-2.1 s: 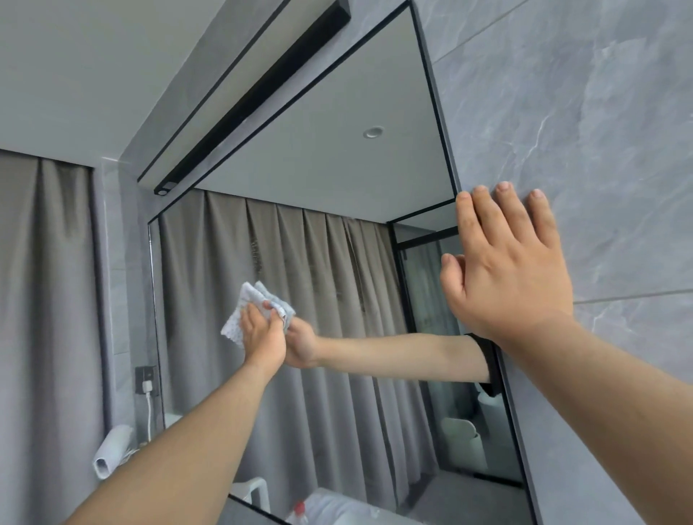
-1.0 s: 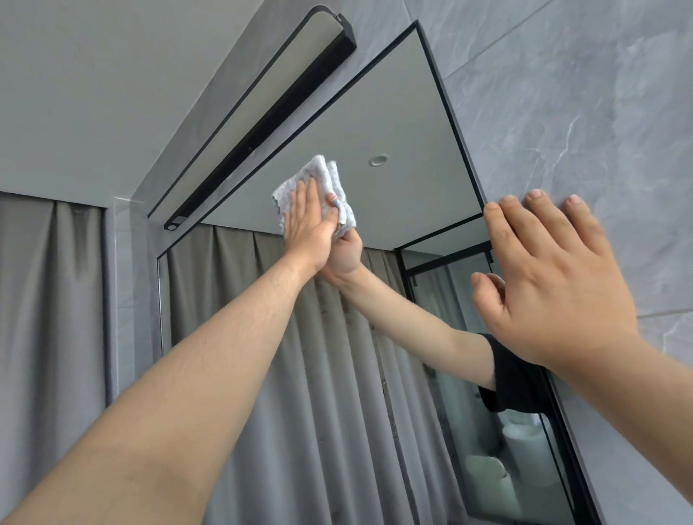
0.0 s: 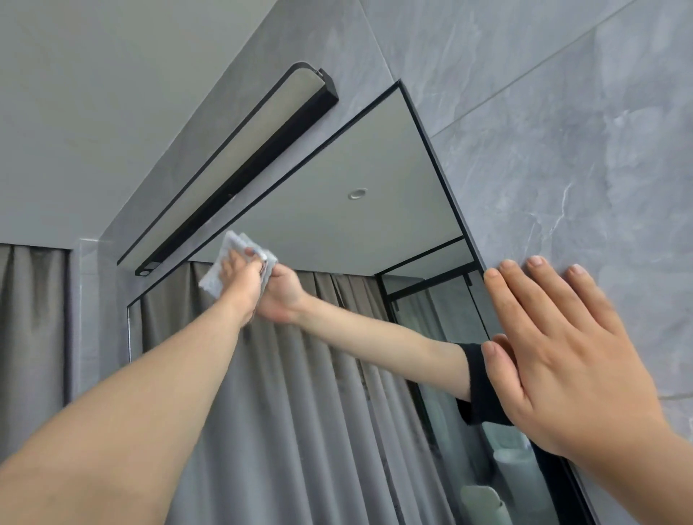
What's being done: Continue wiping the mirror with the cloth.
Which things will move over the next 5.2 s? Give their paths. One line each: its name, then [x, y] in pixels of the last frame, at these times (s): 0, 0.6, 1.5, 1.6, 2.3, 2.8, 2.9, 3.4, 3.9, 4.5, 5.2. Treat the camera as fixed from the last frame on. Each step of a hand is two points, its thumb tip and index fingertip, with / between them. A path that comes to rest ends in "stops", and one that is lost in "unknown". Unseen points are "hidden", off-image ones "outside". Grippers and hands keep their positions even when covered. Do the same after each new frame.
white dotted cloth: [237, 264] [290, 174] [251, 317] [279, 310] [270, 368] [253, 457] [269, 443] [422, 496] outside [465, 421] [435, 351]
left hand: [254, 255]/[234, 248] [309, 177]/[282, 155] [272, 315]/[243, 301] [304, 313]/[271, 291] [291, 370]/[260, 355] [277, 449]/[244, 442] [294, 446]/[258, 428] outside/[425, 453] outside [517, 457]/[481, 374] [484, 392]/[453, 311]
right hand: [493, 337]/[502, 275] [493, 335]/[501, 273] [492, 333]/[503, 272] [495, 334]/[505, 270] [528, 375]/[515, 305] [540, 388]/[516, 314] [537, 390]/[515, 315] [537, 392]/[514, 316] [547, 385]/[517, 314] [556, 394]/[536, 312] [560, 390]/[534, 321]

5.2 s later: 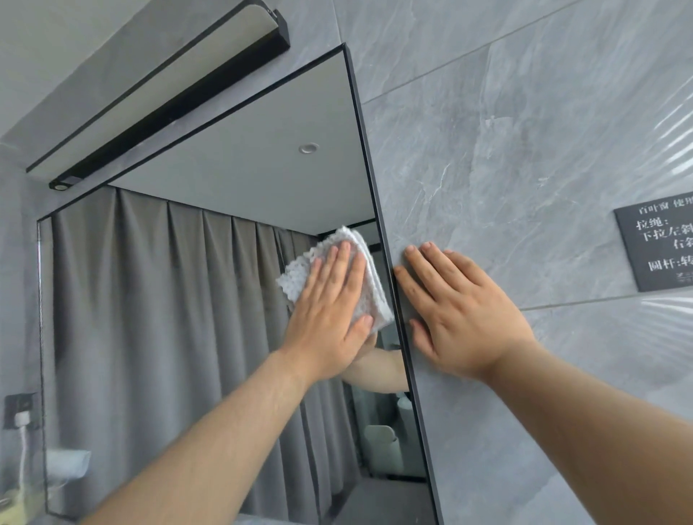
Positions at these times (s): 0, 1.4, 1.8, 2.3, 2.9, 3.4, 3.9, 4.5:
white dotted cloth: [336, 281] [312, 102] [316, 113] [345, 284] [358, 465] [332, 275] [328, 196] [352, 341]
left hand: [366, 313]/[354, 252] [339, 93]/[316, 58] [343, 110]/[323, 70] [379, 302]/[366, 250] [392, 485]/[376, 421] [364, 291]/[351, 241] [361, 206]/[345, 159] [388, 356]/[369, 302]
right hand: [412, 311]/[410, 266] [414, 318]/[409, 269] [416, 318]/[410, 266] [413, 312]/[413, 264] [416, 318]/[411, 263] [413, 316]/[409, 266] [415, 314]/[411, 265] [420, 332]/[417, 278]

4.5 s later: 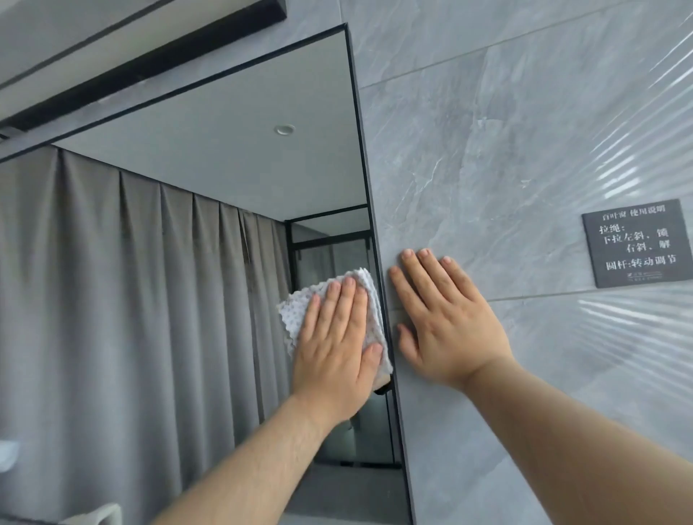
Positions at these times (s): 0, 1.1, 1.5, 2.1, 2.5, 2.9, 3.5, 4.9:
white dotted cloth: [336, 323] [338, 371] [339, 389] [301, 329] [286, 488] [318, 497] [356, 437] [315, 87]

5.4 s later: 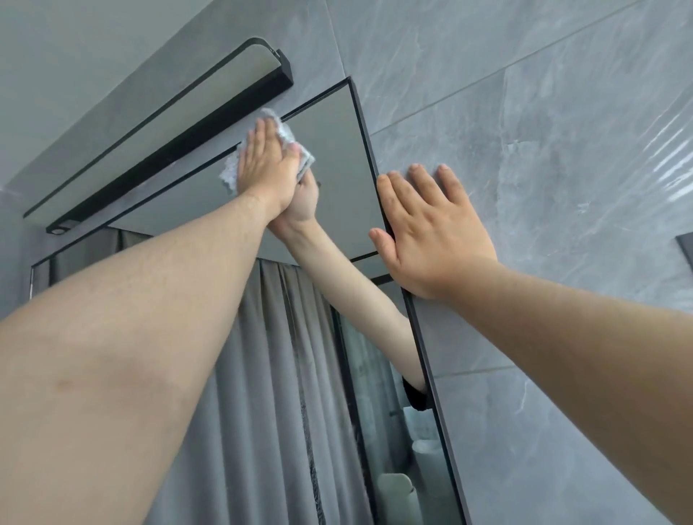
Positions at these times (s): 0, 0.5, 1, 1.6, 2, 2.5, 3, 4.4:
white dotted cloth: [267, 157] [142, 378] [221, 237] [305, 150] [205, 232] [143, 399] [196, 360] [263, 273]
left hand: [290, 141]/[264, 116] [151, 353]/[124, 350] [242, 222]/[210, 202] [332, 139]/[310, 104] [224, 214]/[196, 198] [147, 377]/[125, 376] [216, 350]/[181, 325] [288, 259]/[255, 232]
right hand: [377, 225]/[395, 179] [379, 225]/[396, 179] [389, 224]/[395, 179] [388, 227]/[395, 181] [389, 225]/[395, 181] [387, 224]/[394, 179] [389, 226]/[398, 187] [406, 247]/[417, 246]

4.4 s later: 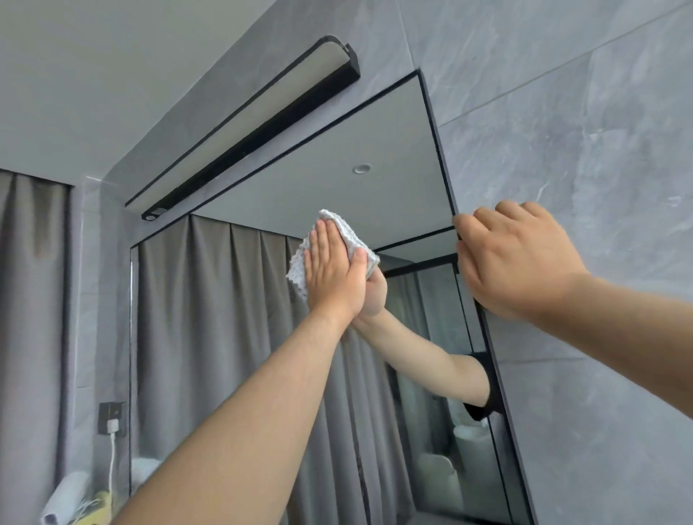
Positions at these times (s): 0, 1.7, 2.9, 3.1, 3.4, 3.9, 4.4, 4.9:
white dotted cloth: [330, 258] [252, 195] [399, 278] [407, 344] [376, 248] [404, 334] [428, 430] [415, 406]
left hand: [354, 245]/[323, 219] [265, 183]/[245, 167] [432, 291]/[416, 243] [446, 370]/[431, 311] [406, 255]/[390, 211] [445, 357]/[429, 299] [475, 473]/[449, 385] [473, 442]/[434, 368]
right hand: [473, 237]/[483, 236] [465, 198]/[470, 161] [508, 357]/[501, 305] [510, 362]/[504, 307] [506, 371]/[503, 310] [499, 376]/[497, 315] stops

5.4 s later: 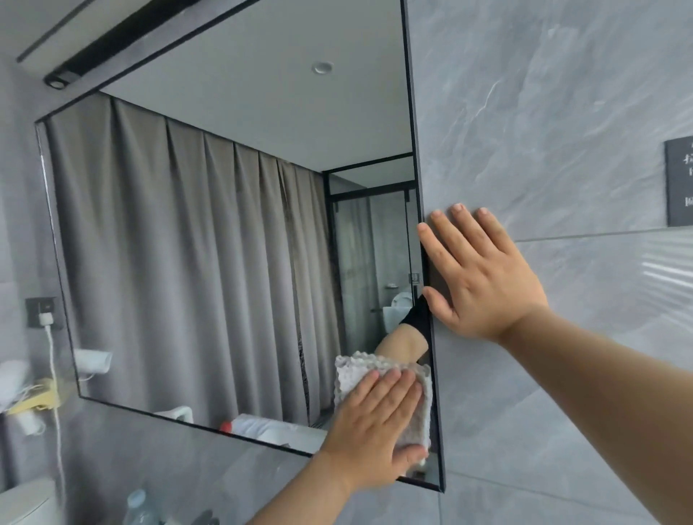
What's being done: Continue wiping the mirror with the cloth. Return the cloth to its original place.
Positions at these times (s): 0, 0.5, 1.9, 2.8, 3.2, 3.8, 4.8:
white dotted cloth: [384, 404] [294, 303] [405, 452] outside hidden hidden hidden
left hand: [424, 446]/[413, 371] [323, 308]/[279, 275] [443, 475]/[419, 421] outside unknown
right hand: [429, 281]/[430, 222] [433, 294]/[438, 244] [431, 299]/[437, 250] outside unknown

